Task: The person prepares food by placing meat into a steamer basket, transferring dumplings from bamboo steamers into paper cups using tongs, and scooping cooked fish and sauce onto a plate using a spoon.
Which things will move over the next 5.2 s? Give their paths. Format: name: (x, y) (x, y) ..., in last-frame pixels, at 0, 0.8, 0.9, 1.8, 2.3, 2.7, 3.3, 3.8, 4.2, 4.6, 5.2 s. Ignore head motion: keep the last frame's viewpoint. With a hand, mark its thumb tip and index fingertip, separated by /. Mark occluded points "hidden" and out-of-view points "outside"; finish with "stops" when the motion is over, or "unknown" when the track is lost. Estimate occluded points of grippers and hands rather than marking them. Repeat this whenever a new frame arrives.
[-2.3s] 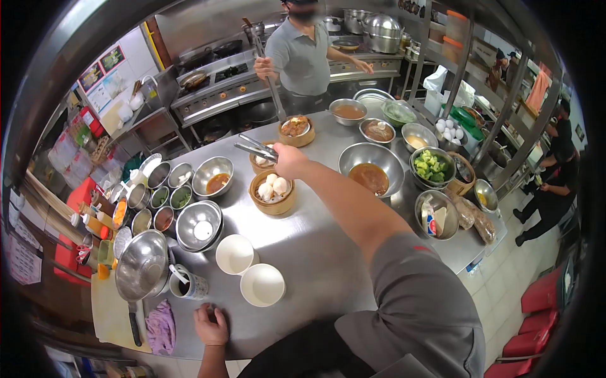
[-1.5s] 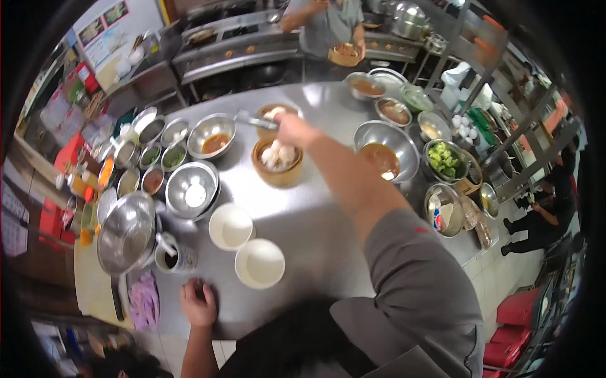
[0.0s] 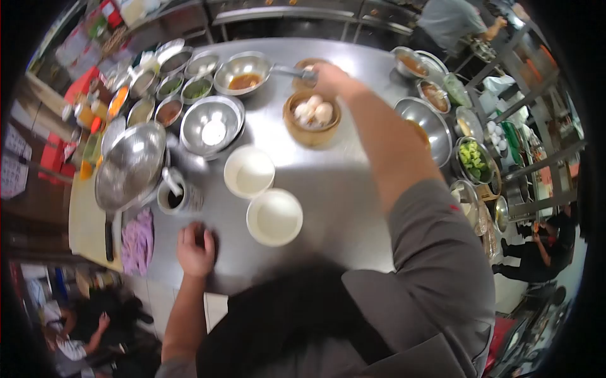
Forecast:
metal tongs: (294, 73) (331, 128) (355, 123) (387, 197) (384, 191) (385, 189) (386, 188) (383, 185) (384, 181) stops
bamboo steamer basket: (311, 74) (331, 132) (338, 131) stops
shrimp dumpling: (324, 112) (324, 112) (324, 112) (324, 112) (359, 177) (359, 177) (358, 179) (356, 177) (355, 174) (355, 173) (354, 168)
right hand: (312, 85)/(311, 79) (348, 154)/(353, 136) (358, 156)/(371, 138) (406, 214)/(404, 185) (402, 202)/(401, 185) (405, 200)/(400, 183) (407, 200)/(402, 182) (411, 185)/(401, 179) (409, 181)/(400, 178) (407, 189)/(401, 175) (411, 192)/(403, 171)

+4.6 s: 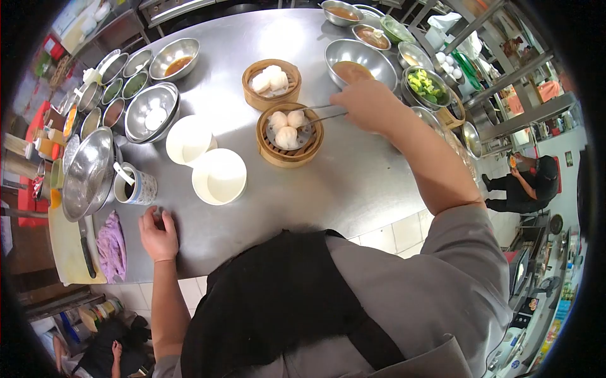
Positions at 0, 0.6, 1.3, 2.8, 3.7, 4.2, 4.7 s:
metal tongs: (325, 112) (320, 107) (223, 175) (290, 160) (291, 96) (334, 139) (330, 142)
bamboo steamer basket: (289, 135) (289, 135) (289, 135) (288, 137) (303, 149) (292, 162) (292, 162)
shrimp dumpling: (296, 118) (289, 111) (217, 186) stops
right hand: (350, 117)/(340, 105) (351, 114)/(337, 97) (247, 157)/(243, 156) (298, 181)/(302, 149) (309, 122)/(307, 97) (340, 163)/(348, 139) (357, 152)/(347, 127)

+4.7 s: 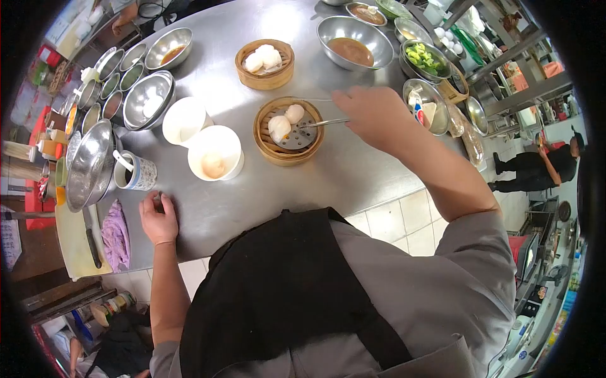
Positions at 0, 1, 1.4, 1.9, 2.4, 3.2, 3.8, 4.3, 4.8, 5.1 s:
metal tongs: (324, 112) (319, 105) (320, 102) (320, 94) (224, 147) (225, 143) (304, 115) (302, 114) stops
shrimp dumpling: (294, 113) (296, 109) (297, 106) (293, 98) (210, 159) (237, 162) stops
right hand: (352, 122)/(340, 96) (341, 109)/(344, 102) (348, 97)/(347, 101) (350, 90)/(349, 86) (258, 127)/(257, 127) (257, 116)/(252, 114) (339, 114)/(321, 97) (329, 111)/(317, 99) (324, 110)/(316, 98) (324, 110)/(319, 100)

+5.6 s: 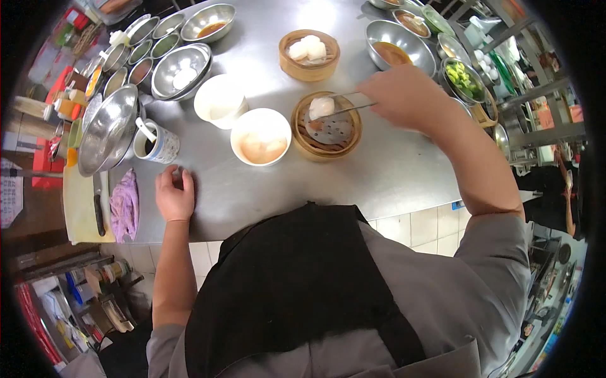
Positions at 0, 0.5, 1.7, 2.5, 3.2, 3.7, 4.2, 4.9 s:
metal tongs: (348, 102) (276, 119) (338, 128) (342, 66) (299, 68) (329, 99) (358, 91) (348, 94)
bamboo steamer basket: (326, 127) (326, 127) (334, 127) (420, 135) stops
bamboo steamer basket: (309, 55) (309, 55) (309, 55) (309, 55) (308, 56) (320, 97) stops
white paper cup: (260, 137) (260, 137) (260, 137) (260, 137) (260, 137) (259, 138) (221, 186) (221, 186)
white paper cup: (221, 100) (221, 100) (221, 100) (221, 100) (221, 100) (221, 100) (221, 100) (254, 119)
shrimp dumpling: (321, 108) (263, 128) (268, 131) (268, 131) (268, 131) (267, 130) hidden hidden
left hand: (185, 172)/(176, 167) (185, 173)/(176, 168) (184, 172)/(176, 168) (183, 173)/(176, 169) (183, 173)/(175, 168) (250, 186)/(241, 156) (182, 159)/(168, 139) (227, 122)/(213, 111)
right hand: (376, 106)/(374, 95) (310, 105)/(308, 103) (354, 155)/(356, 122) (354, 99)/(364, 70) (319, 89)/(321, 63) (343, 127)/(347, 104) (363, 124)/(375, 96) (374, 89)/(359, 69)

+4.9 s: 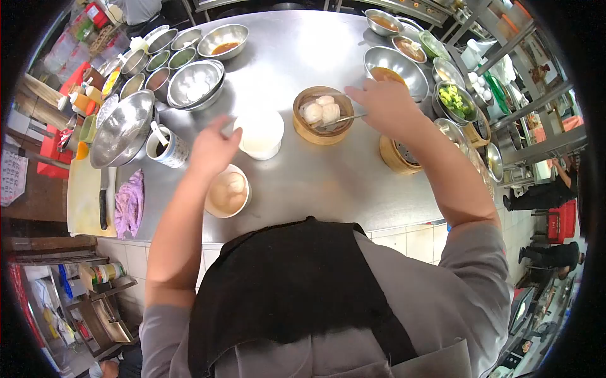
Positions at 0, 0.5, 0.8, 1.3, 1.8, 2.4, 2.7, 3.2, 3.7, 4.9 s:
metal tongs: (344, 113) (331, 108) (327, 107) (325, 103) (326, 93) (274, 122) (261, 133) (270, 119) (363, 104) (353, 115)
shrimp dumpling: (313, 112) (313, 112) (313, 112) (310, 107) (306, 98) (258, 131) (254, 143) stops
left hand: (236, 133)/(223, 123) (192, 179)/(183, 168) (177, 191)/(168, 183) stops
right hand: (367, 109)/(354, 92) (356, 104)/(348, 97) (354, 103)/(346, 99) (353, 98)/(350, 97) (352, 92)/(343, 82) (299, 111)/(295, 111) (285, 125)/(284, 124) (302, 103)/(295, 101) (389, 112)/(380, 94) (376, 120)/(376, 113)

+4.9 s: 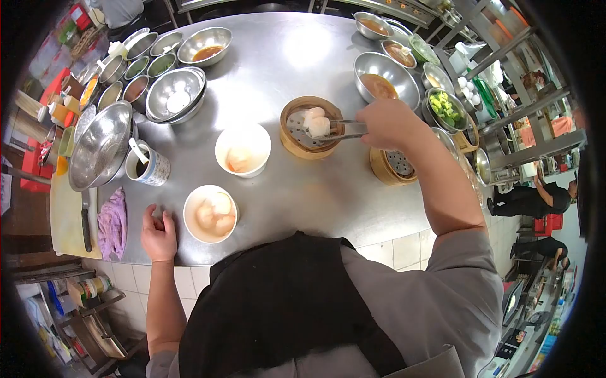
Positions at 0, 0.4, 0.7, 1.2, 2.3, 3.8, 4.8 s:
metal tongs: (345, 129) (346, 132) (357, 123) (310, 146) (343, 155) (357, 142) (253, 142)
bamboo steamer basket: (312, 128) (312, 128) (312, 128) (313, 127) (314, 145) stops
shrimp dumpling: (319, 127) (319, 127) (320, 126) (320, 126) (322, 142) (327, 129) (243, 142)
right hand: (369, 135)/(370, 127) (371, 138)/(370, 130) (381, 136)/(374, 112) (321, 169)/(325, 139) (358, 170)/(369, 159) (375, 157)/(375, 143) (287, 149)/(283, 146)

